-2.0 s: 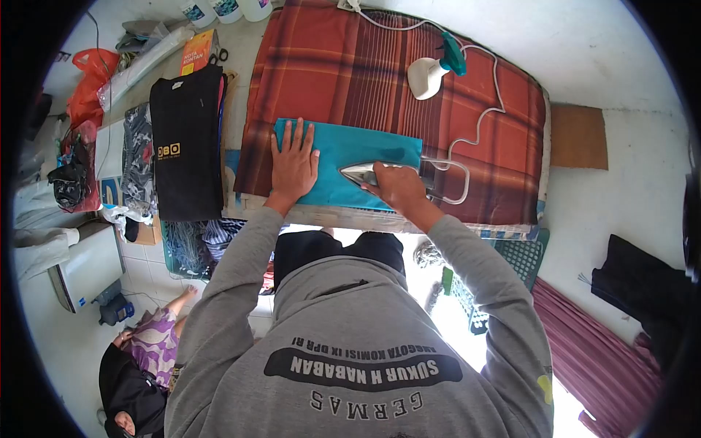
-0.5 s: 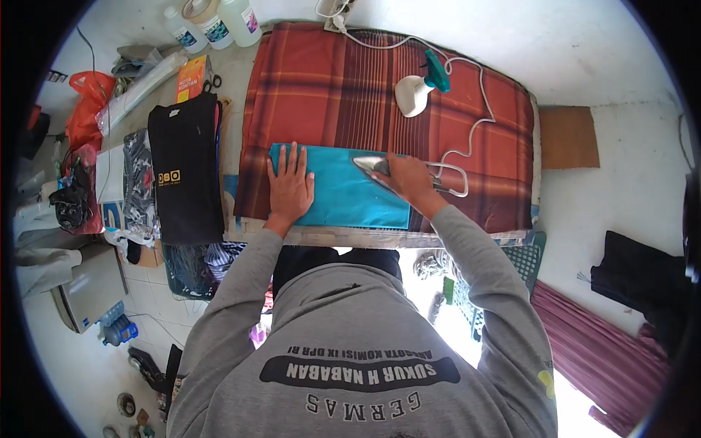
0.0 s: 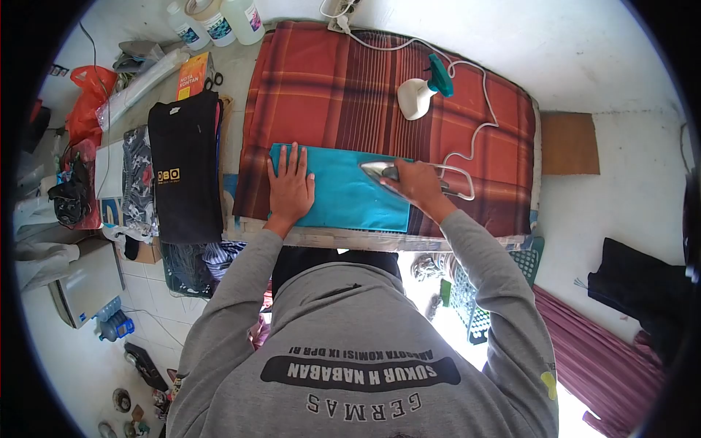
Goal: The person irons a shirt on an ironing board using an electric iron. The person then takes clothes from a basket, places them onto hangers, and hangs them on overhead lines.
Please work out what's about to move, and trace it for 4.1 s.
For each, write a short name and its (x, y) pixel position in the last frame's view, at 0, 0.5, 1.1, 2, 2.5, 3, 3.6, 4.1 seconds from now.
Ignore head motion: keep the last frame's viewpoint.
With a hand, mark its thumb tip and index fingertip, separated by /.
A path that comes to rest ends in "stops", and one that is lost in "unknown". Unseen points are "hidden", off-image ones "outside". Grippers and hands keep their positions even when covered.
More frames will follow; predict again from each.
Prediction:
electric iron: (399, 176) (385, 180) (348, 166) (403, 224) (425, 174) (425, 216) (497, 209) (497, 209)
teal T2U T-shirt: (341, 188) (341, 188) (341, 188) (341, 188) (341, 188) (341, 188) (343, 191) (341, 142)
right hand: (384, 179)/(401, 169) (371, 183)/(387, 171) (331, 165)/(343, 153) (390, 229)/(406, 217) (413, 162)/(427, 159) (411, 240)/(412, 225) (465, 220)/(480, 203) (434, 120)/(438, 114)

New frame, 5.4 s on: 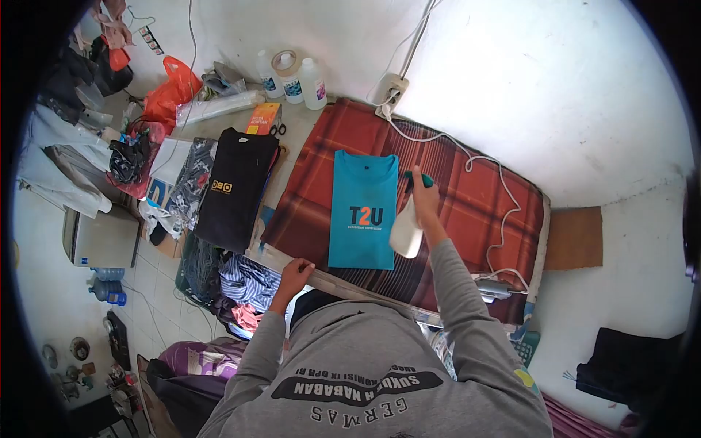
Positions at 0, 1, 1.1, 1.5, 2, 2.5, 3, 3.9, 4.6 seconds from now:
electric iron: (491, 289) (491, 289) (491, 289) (491, 289) (491, 289) (491, 289) (391, 263) (346, 252) (349, 255)
white spray bottle with green trigger: (410, 222) (413, 274) (413, 253) (403, 232) (452, 218) (458, 201) stops
left hand: (313, 265)/(310, 267) (306, 261)/(311, 263) (306, 261)/(312, 263) (306, 261)/(311, 262) (333, 263)/(326, 265) (331, 264)/(328, 268) (305, 238)/(301, 242) (298, 232)/(295, 238) (297, 232)/(295, 239)
right hand: (414, 167)/(412, 178) (399, 225)/(396, 240) (404, 201)/(402, 215) (384, 182)/(384, 196) (461, 196)/(460, 196) (475, 279)/(487, 267) (381, 262)/(393, 252) (337, 260)/(348, 250) (341, 263)/(351, 253)

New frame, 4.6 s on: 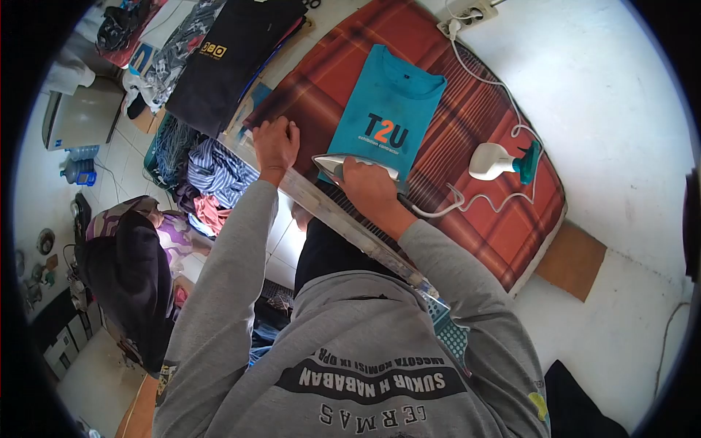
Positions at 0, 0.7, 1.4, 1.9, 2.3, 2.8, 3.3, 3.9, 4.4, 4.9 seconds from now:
electric iron: (353, 173) (370, 169) (415, 226) (450, 237) (416, 166) (380, 128) (380, 98) (397, 124) (421, 117) (376, 122)
teal T2U T-shirt: (386, 120) (386, 120) (386, 120) (384, 126) (367, 158) stops
left hand: (293, 123)/(287, 131) (293, 124)/(287, 131) (299, 139)/(295, 146) (352, 183)/(354, 193) (333, 222)/(331, 231) (339, 195)/(324, 169) stops
right hand: (338, 180)/(355, 171) (357, 170)/(376, 163) (399, 224)/(418, 219) (449, 223)/(461, 225) (402, 158)/(420, 153) (365, 130)/(381, 121) (370, 92)/(385, 90) (391, 122)/(409, 121) (417, 102)/(434, 104) (363, 125)/(377, 115)

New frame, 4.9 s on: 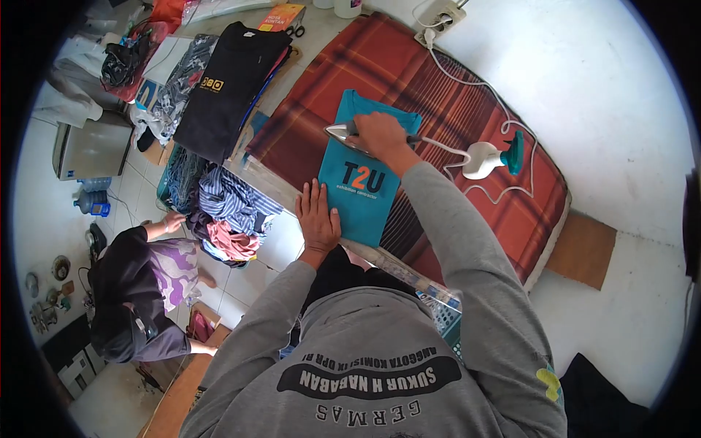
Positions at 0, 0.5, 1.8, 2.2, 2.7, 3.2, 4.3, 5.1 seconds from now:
electric iron: (364, 136) (405, 159) (477, 239) (477, 239) (477, 239) (477, 239) (536, 205) (537, 207)
teal T2U T-shirt: (365, 169) (365, 169) (263, 162) (216, 85) (233, 83) (227, 84) stops
right hand: (351, 140)/(364, 129) (401, 145)/(417, 146) (319, 113)/(318, 104) (250, 51)/(256, 45) (402, 265)/(399, 260) (480, 237)/(499, 233) (539, 208)/(544, 212) (353, 216)/(352, 213)

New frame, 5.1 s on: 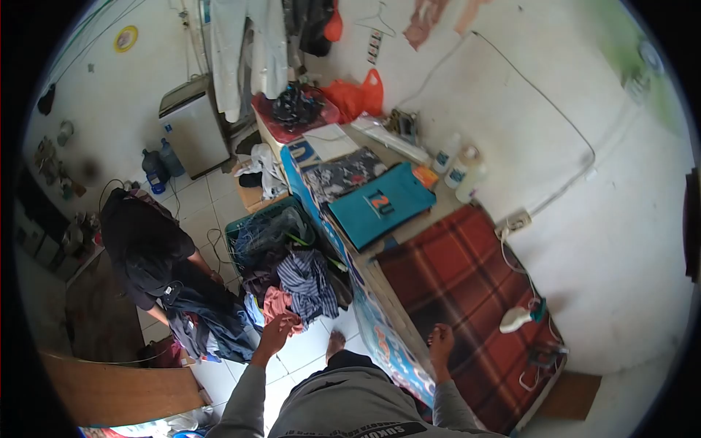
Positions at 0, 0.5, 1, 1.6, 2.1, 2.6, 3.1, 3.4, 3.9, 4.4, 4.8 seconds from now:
light grey trousers on wire hanger: (250, 49) (250, 49) (250, 49) (250, 49) (250, 49) (250, 49) (250, 49) (269, 19) (277, 20) (283, 20) (247, 37)
stained beige trousers on wire hanger: hidden hidden hidden hidden hidden (195, 55) (195, 55) (208, 14) (220, 14) (229, 9) (214, 0)
left hand: (292, 324)/(292, 318) (264, 326)/(265, 322) (225, 333)/(226, 335) (166, 351)/(170, 357) (170, 235)/(175, 238) (180, 116)/(184, 115) (201, 5)/(206, 3) outside outside outside (215, 11)/(221, 6)
right hand: (437, 328)/(436, 327) (372, 279)/(374, 275) (361, 287)/(370, 275) (352, 287)/(367, 268) (291, 283)/(307, 285) (242, 145)/(250, 145) outside outside outside outside outside

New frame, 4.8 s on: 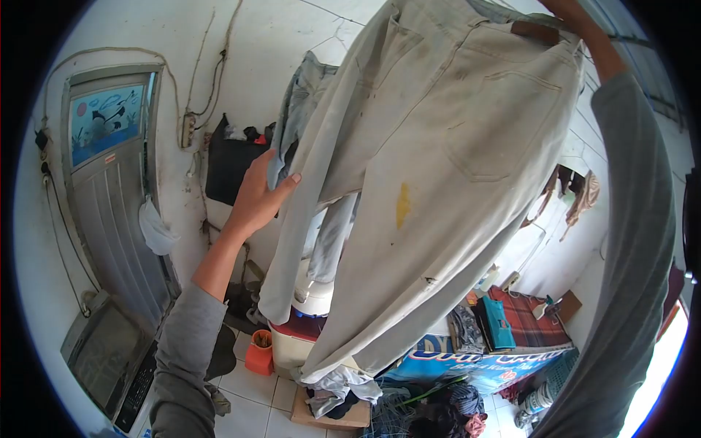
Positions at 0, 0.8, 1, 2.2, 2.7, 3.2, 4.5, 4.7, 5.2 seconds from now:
light grey trousers on wire hanger: (471, 274) (625, 289) (606, 371) (572, 416) (582, 387) (586, 387) hidden hidden hidden
stained beige trousers on wire hanger: (422, 175) (549, 356) (542, 415) (560, 422) (586, 388) (587, 389) (630, 395) (628, 402) (631, 404)
left hand: (294, 177)/(273, 151) (492, 400)/(490, 381) outside/(510, 435) (596, 388)/(596, 385) (619, 371)/(617, 369) (622, 360)/(622, 360) (656, 362)/(656, 362) (653, 371)/(653, 371) unknown

